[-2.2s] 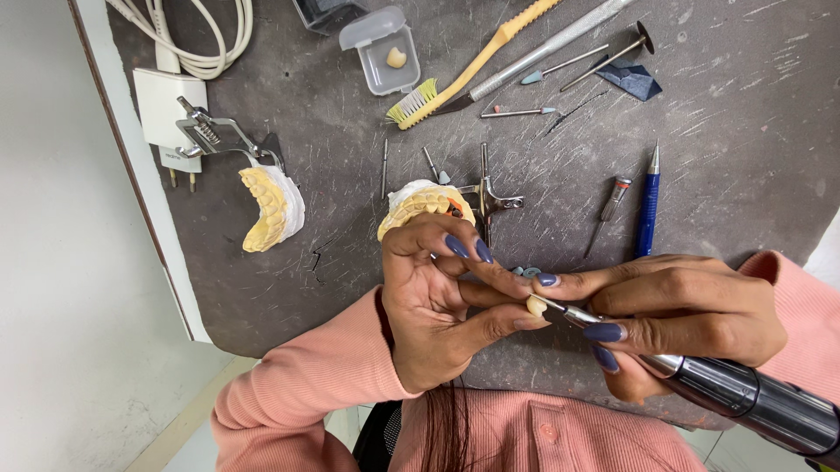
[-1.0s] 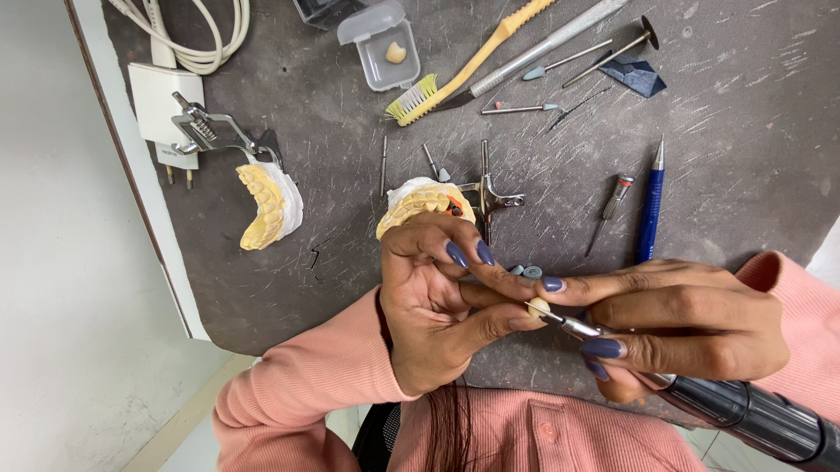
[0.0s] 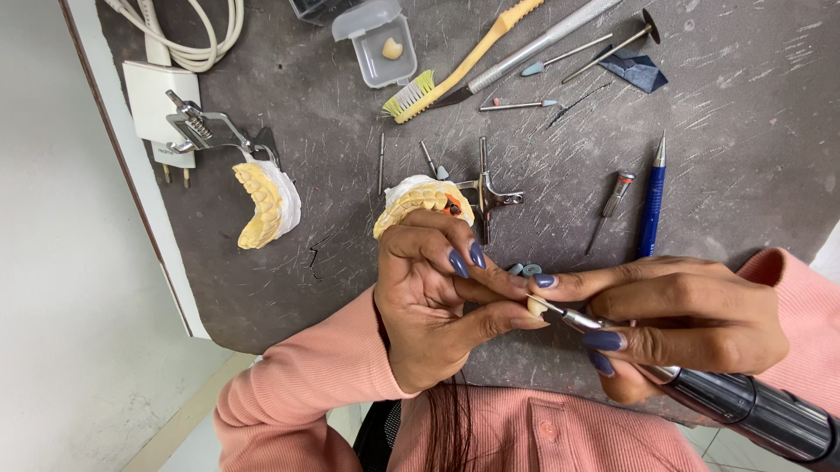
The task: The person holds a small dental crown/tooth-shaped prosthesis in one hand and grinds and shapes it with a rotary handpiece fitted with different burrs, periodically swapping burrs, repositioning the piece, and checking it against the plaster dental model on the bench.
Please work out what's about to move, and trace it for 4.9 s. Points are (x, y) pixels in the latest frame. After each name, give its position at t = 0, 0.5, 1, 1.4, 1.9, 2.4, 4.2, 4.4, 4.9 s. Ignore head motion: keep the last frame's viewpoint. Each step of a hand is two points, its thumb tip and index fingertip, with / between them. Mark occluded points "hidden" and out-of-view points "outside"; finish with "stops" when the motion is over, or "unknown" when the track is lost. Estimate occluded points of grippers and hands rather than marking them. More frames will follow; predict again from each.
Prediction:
small ivory dental crown: (537, 305) (536, 302) (532, 310) (534, 310) (535, 305) (550, 277) hidden hidden (547, 250)
black and silver rotary handpiece: (711, 392) (722, 380) (737, 392) (733, 391) (724, 378) (758, 348) (505, 194) (517, 204) (608, 152)
thin pointed metal burr: (547, 303) (555, 294) (563, 316) (562, 320) (550, 304) (596, 247) (352, 160) (369, 160) hidden
left hand: (518, 308)/(454, 252) (519, 306)/(452, 254) (523, 316)/(456, 264) (524, 316)/(459, 259) (525, 317)/(466, 256) (544, 303)/(527, 293) (430, 202)/(436, 177) (407, 205)/(441, 174) (446, 258)/(474, 224)
right hand: (609, 363)/(626, 330) (607, 343)/(616, 319) (622, 366)/(636, 333) (620, 362)/(638, 331) (609, 352)/(620, 319) (642, 335)/(649, 291) unknown

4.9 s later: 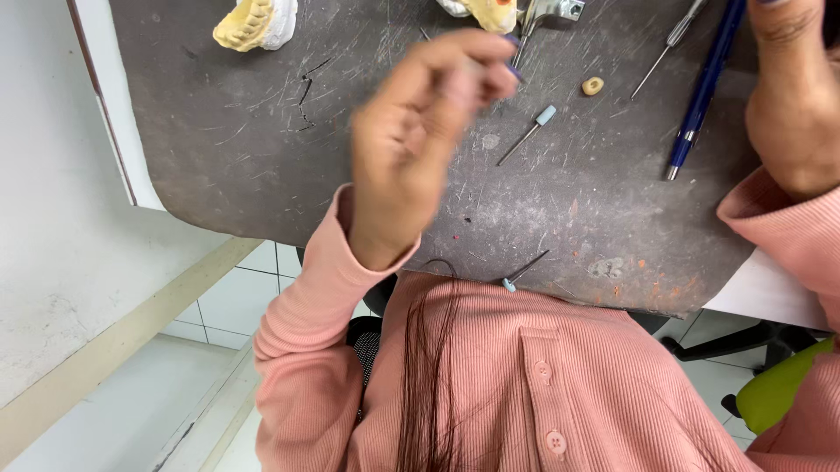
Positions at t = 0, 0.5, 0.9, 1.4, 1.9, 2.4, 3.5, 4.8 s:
black and silver rotary handpiece: (642, 26) outside (601, 93) (548, 211) (545, 203) (534, 250) (511, 269) (565, 208)
thin pointed metal burr: hidden hidden hidden (429, 41) (470, 52) hidden (569, 59) (569, 59)
slim metal burr with narrow tip: outside outside outside outside outside outside outside (477, 42)
left hand: (465, 106)/(495, 82) (534, 285)/(574, 276) (521, 166)/(483, 85) (501, 123)/(491, 166) (436, 70)/(446, 27) (603, 12)/outside outside (469, 81)/(477, 19)
right hand: (749, 18)/(767, 29) (706, 54)/outside (590, 132)/(644, 57) (526, 272)/(518, 246) (530, 271)/(520, 234) (532, 299)/(525, 264) (525, 303)/(515, 269) (535, 256)/(538, 221)

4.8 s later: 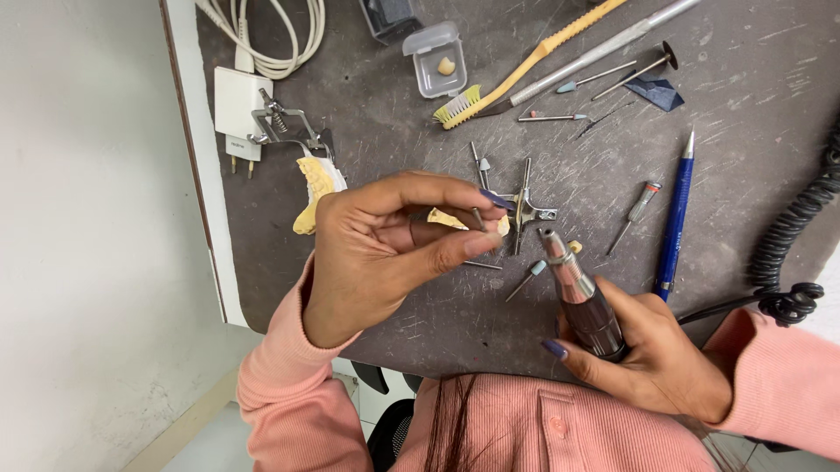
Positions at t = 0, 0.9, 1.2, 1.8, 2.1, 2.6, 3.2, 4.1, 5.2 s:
black and silver rotary handpiece: (587, 308) (586, 323) (586, 321) (580, 308) (576, 301) (573, 304) (566, 309) (581, 299) (809, 244)
slim metal burr with narrow tip: (479, 219) (491, 223) (503, 235) (504, 221) (507, 209) (506, 203) (498, 215) (420, 237) (679, 68)
left hand: (476, 241)/(479, 199) (491, 245)/(459, 216) (494, 246)/(474, 224) (489, 224)/(483, 213) (486, 208)/(485, 190) (484, 212)/(482, 163) (480, 214)/(485, 193) (563, 322)/(564, 270) (551, 255)/(570, 227)
right hand: (561, 355)/(562, 320) (570, 365)/(568, 322) (565, 364)/(562, 321) (561, 359)/(549, 309) (557, 357)/(553, 323) (558, 368)/(555, 335) (558, 374)/(550, 339) (601, 343)/(611, 306) (714, 220)/(781, 196)

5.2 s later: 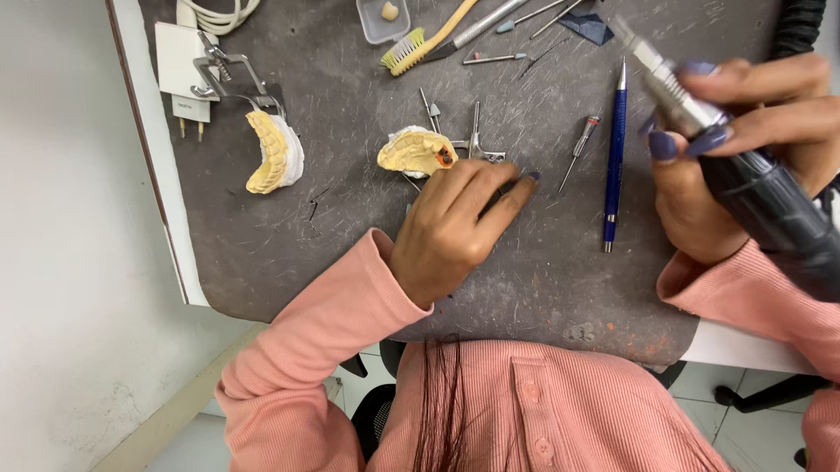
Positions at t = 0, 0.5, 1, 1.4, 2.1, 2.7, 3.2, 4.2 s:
small ivory dental crown: hidden (540, 239) (551, 259) (551, 258) (536, 240) (532, 239) (527, 218) (547, 252)
black and silver rotary handpiece: (742, 177) (668, 224) (662, 259) (658, 253) (747, 240) (753, 216) (739, 254) (725, 287)
slim metal burr with narrow tip: (616, 18) (556, 98) (509, 188) (513, 171) (618, 134) (632, 135) (594, 179) (572, 245)
left hand: (512, 212)/(527, 181) (521, 240)/(528, 211) (529, 260)/(521, 217) (531, 268)/(524, 219) (513, 248)/(527, 234) (515, 246)/(518, 234) (509, 231)/(505, 215) (532, 263)/(496, 213)
right hand: (658, 164)/(715, 135) (586, 260)/(595, 216) (593, 292)/(604, 262) (603, 294)/(593, 259) (671, 234)/(678, 210) (647, 184)/(630, 163) (645, 241)/(679, 214) (622, 283)/(658, 240)

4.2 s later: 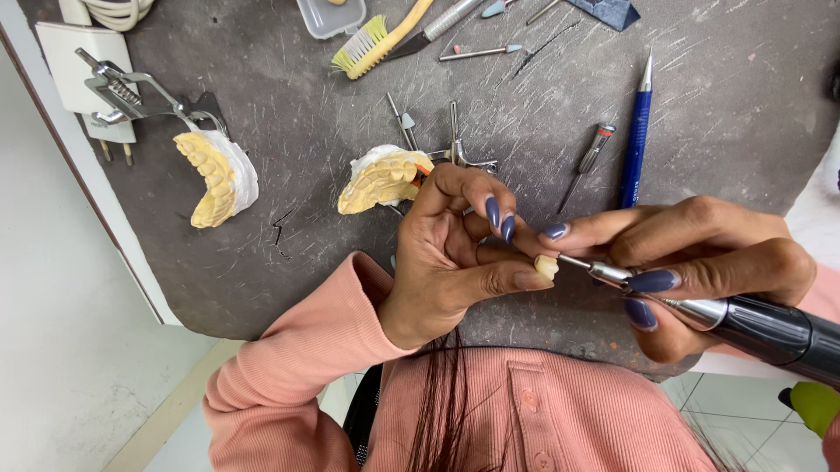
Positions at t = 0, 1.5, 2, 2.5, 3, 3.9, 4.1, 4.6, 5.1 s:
small ivory dental crown: (546, 265) (535, 270) (534, 267) (533, 264) (530, 264) (530, 249) (536, 251) (549, 285) (545, 280)
black and silver rotary handpiece: (748, 324) (725, 342) (725, 342) (721, 334) (720, 334) (729, 316) (732, 315) (739, 355) (733, 353)
slim metal burr with narrow tip: (574, 261) (557, 268) (558, 270) (555, 263) (554, 263) (560, 241) (566, 241) (577, 285) (570, 281)
left hand: (529, 275)/(488, 220) (526, 278)/(475, 233) (526, 277)/(473, 236) (525, 275)/(471, 237) (523, 275)/(470, 236) (522, 265)/(472, 231) (530, 268)/(482, 225) (537, 294)/(487, 256) (534, 290)/(485, 254)
right hand: (628, 304)/(674, 265) (608, 308)/(612, 296) (608, 306)/(608, 295) (604, 299)/(604, 288) (608, 301)/(610, 288) (611, 293)/(627, 263) (623, 301)/(668, 259) (612, 326)/(643, 293) (607, 324)/(616, 303)

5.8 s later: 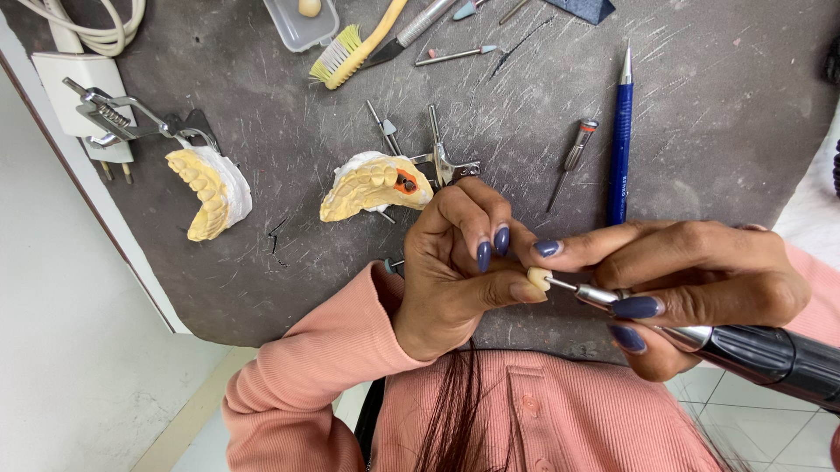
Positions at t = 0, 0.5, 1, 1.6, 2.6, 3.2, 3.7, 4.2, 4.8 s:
black and silver rotary handpiece: (732, 349) (729, 345) (731, 341) (731, 343) (720, 356) (722, 360) (714, 351) (716, 341) (717, 343)
slim metal burr with narrow tip: (562, 285) (559, 281) (559, 283) (559, 285) (551, 287) stops
right hand: (610, 320)/(624, 295) (613, 320)/(623, 294) (617, 323)/(632, 290) (619, 327)/(625, 298) (609, 327)/(635, 303) (610, 336)/(625, 302) (618, 349)/(622, 296) (604, 327)/(632, 290) (620, 330)/(616, 296)

